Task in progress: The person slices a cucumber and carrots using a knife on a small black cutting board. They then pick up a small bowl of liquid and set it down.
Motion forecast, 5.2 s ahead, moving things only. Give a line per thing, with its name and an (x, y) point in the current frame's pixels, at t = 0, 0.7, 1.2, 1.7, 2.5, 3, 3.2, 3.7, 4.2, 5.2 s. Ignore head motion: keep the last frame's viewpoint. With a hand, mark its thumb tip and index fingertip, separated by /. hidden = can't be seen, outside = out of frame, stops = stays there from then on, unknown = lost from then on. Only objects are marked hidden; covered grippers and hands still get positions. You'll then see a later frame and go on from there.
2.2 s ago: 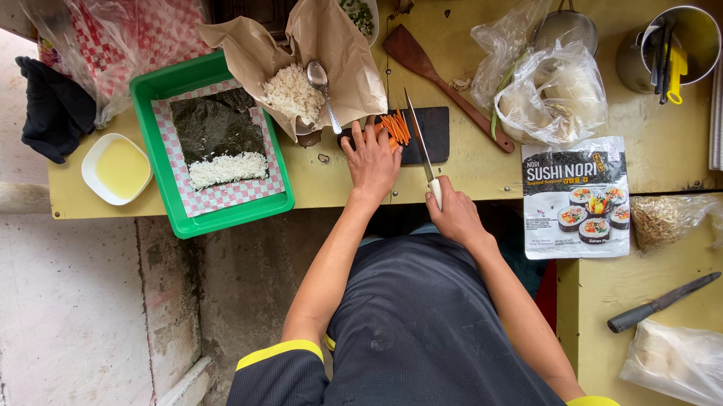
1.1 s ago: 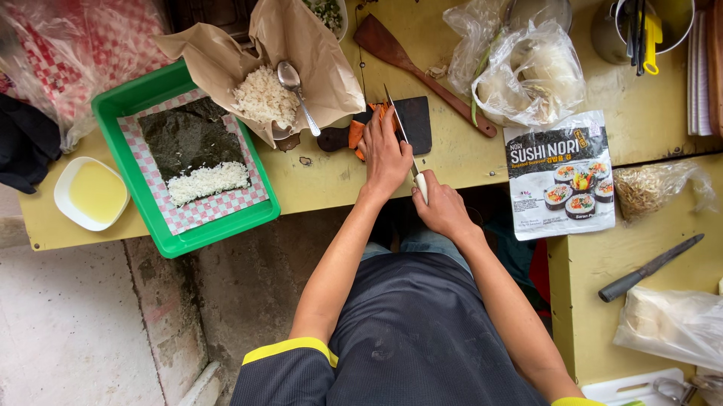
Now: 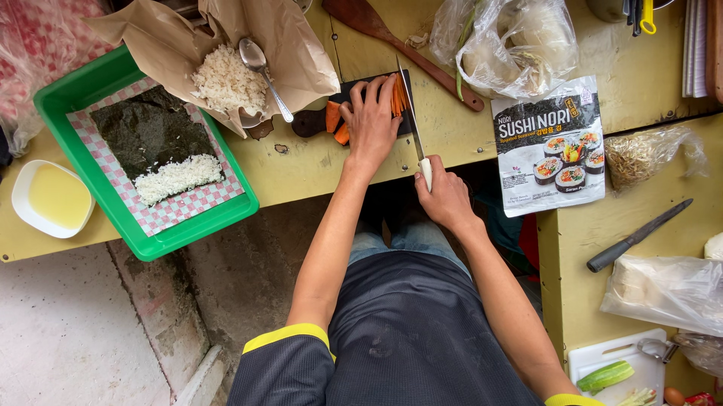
white-handled kitchen knife: (415, 130) (423, 130) (420, 131) (402, 139) (409, 141) (403, 149) (403, 152) (439, 178) (559, 295) outside
carrot chunks: (337, 124) (337, 124) (337, 124) (345, 119) (337, 125) (337, 110) (340, 103) (353, 135) (510, 281) (618, 373)
left hand: (398, 122)/(391, 76) (385, 129)/(388, 88) (390, 128)/(386, 83) (349, 136)/(352, 115) (343, 129)/(326, 106) (336, 118)/(328, 100) (328, 110)/(333, 90) (350, 120)/(346, 102) (496, 252)/(505, 240) (619, 351)/(617, 344)
right hand: (419, 174)/(427, 164) (425, 178)/(431, 170) (422, 180)/(430, 172) (411, 189)/(418, 177) (415, 192)/(415, 184) (411, 198)/(411, 188) (412, 201)/(412, 192) (440, 232)/(439, 220) (541, 344)/(542, 330) outside

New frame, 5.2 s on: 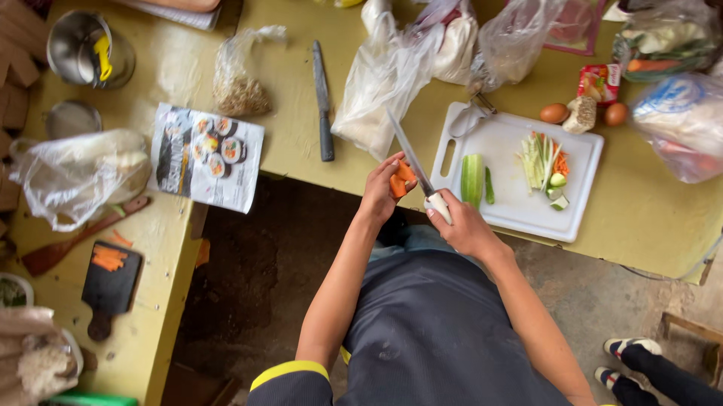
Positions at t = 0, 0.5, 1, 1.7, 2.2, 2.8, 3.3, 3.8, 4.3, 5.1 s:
white-handled kitchen knife: (417, 167) (446, 155) (517, 158) (520, 174) (540, 173) (549, 180) (513, 182) (390, 235) (274, 330) (198, 341)
carrot chunks: (401, 179) (427, 170) (491, 149) (481, 158) (481, 158) (481, 158) (481, 158) (481, 158) (481, 158) hidden
large cucumber piece: (472, 180) (472, 180) (472, 180) (472, 180) (424, 184) (422, 179) (412, 217) (344, 281) (260, 358) (202, 369)
left hand: (395, 163)/(404, 155) (426, 170)/(429, 155) (475, 158)/(484, 139) (441, 203)/(424, 171) (435, 202)/(418, 172) (437, 194)/(417, 173) (408, 215)/(416, 194) (332, 292)/(322, 266) (239, 380)/(235, 349) (184, 386)/(178, 373)
right hand: (428, 209)/(431, 200) (458, 202)/(458, 194) (524, 207)/(515, 200) (526, 221)/(517, 215) (536, 221)/(528, 214) (542, 228)/(533, 220) (517, 230)/(509, 223) (421, 269)/(414, 262) (309, 347)/(306, 337) (230, 352)/(231, 344)

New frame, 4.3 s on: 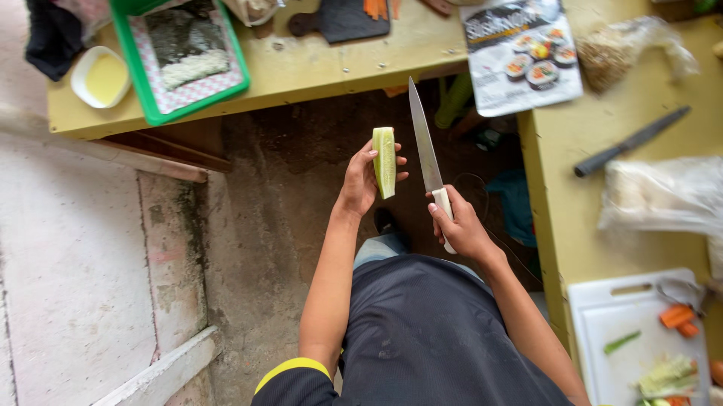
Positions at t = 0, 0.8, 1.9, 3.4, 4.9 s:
white-handled kitchen knife: (430, 166) (375, 92) (362, 27) (359, 22) (357, 32)
large cucumber piece: (384, 161) (285, 42) outside outside outside
left hand: (374, 150)/(391, 133) (325, 95)/(326, 83) (339, 42)/(326, 22) (324, 29)/(331, 26) (338, 34)/(315, 24)
right hand: (430, 207)/(427, 199) (380, 130)/(379, 127) (380, 60)/(383, 60) (377, 54)/(380, 53) (374, 62)/(376, 63)

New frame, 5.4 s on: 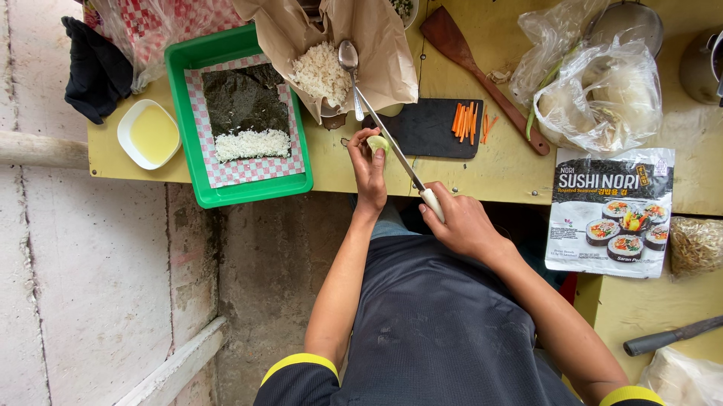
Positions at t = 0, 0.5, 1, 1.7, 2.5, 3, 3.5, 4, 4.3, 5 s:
white-handled kitchen knife: (400, 158) (398, 164) (403, 164) (417, 147) (418, 147) (414, 146) (447, 132) (448, 135) (447, 136) (441, 138)
large cucumber piece: (377, 145) (379, 146) (384, 143) (379, 139) (367, 149) (372, 147) (414, 119) (427, 113) stops
left hand: (380, 149)/(371, 130) (387, 151)/(371, 135) (389, 151)/(374, 135) (386, 149)/(371, 128) (372, 140)/(352, 143) (366, 146)/(362, 132) (429, 127)/(416, 103) (435, 124)/(425, 99) (439, 126)/(428, 103) (434, 128)/(429, 104)
right hand: (421, 210)/(426, 189) (421, 212)/(426, 192) (429, 212)/(432, 194) (435, 202)/(441, 188) (432, 200)/(437, 187) (429, 199)/(432, 188) (453, 190)/(454, 180) (458, 192)/(465, 180) (459, 197)/(469, 186) (456, 201)/(466, 191)

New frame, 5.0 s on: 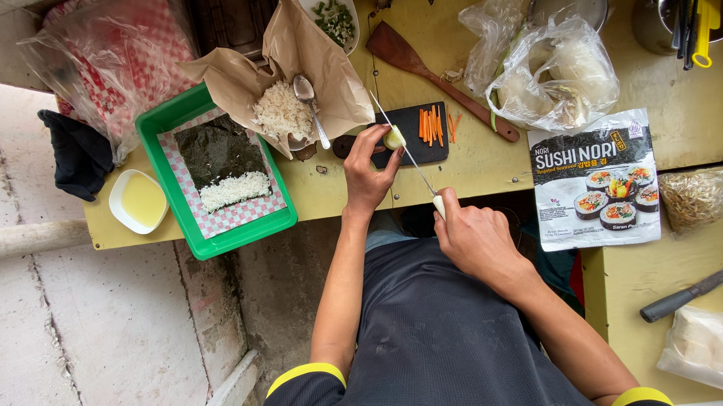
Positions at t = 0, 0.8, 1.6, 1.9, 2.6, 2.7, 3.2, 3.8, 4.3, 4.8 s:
white-handled kitchen knife: (409, 156) (401, 147) (388, 133) (388, 132) (394, 134) (394, 134) (390, 126) (390, 128) (415, 128) (417, 130)
large cucumber piece: (393, 138) (390, 137) (387, 135) (388, 136) (388, 130) (389, 130) (391, 130) (389, 127) (413, 127) (413, 123)
left hand: (402, 146)/(390, 126) (397, 146)/(387, 126) (392, 144)/(382, 126) (395, 145)/(384, 126) (391, 148)/(382, 117) (391, 147)/(382, 117) (395, 148)/(386, 116) (391, 145)/(381, 113) (411, 146)/(409, 112) (411, 144)/(412, 105)
right hand: (437, 215)/(447, 203) (429, 207)/(438, 191) (417, 189)/(423, 171) (412, 181)/(421, 168) (417, 183)/(427, 171) (418, 185)/(428, 171) (417, 177)/(427, 165) (420, 179)/(430, 168) (431, 185)/(440, 163) (436, 189)/(447, 170)

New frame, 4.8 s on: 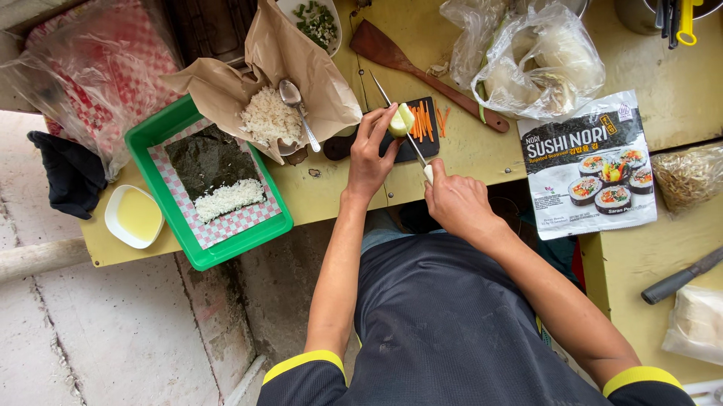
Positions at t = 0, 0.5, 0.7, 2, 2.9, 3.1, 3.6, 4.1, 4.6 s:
white-handled kitchen knife: (404, 129) (401, 129) (403, 123) (391, 115) (407, 122) (429, 123) (468, 136) (488, 140) (476, 129)
large cucumber piece: (400, 122) (396, 120) (412, 132) (398, 127) (370, 146) (372, 148) (409, 85) (418, 56) (413, 57)
left hand: (400, 142)/(396, 104) (395, 141)/(390, 103) (406, 150)/(405, 114) (401, 143)/(392, 111) (378, 157)/(351, 136) (377, 159)/(351, 145) (409, 99)/(388, 80) (408, 77)/(402, 44) (441, 151)/(447, 120)
right hand: (428, 186)/(438, 166) (426, 182)/(435, 161) (426, 176)/(437, 163) (414, 171)/(423, 156) (426, 174)/(434, 158) (443, 178)/(452, 164) (472, 193)/(475, 183) (489, 197)/(492, 186) (481, 188)/(486, 174)

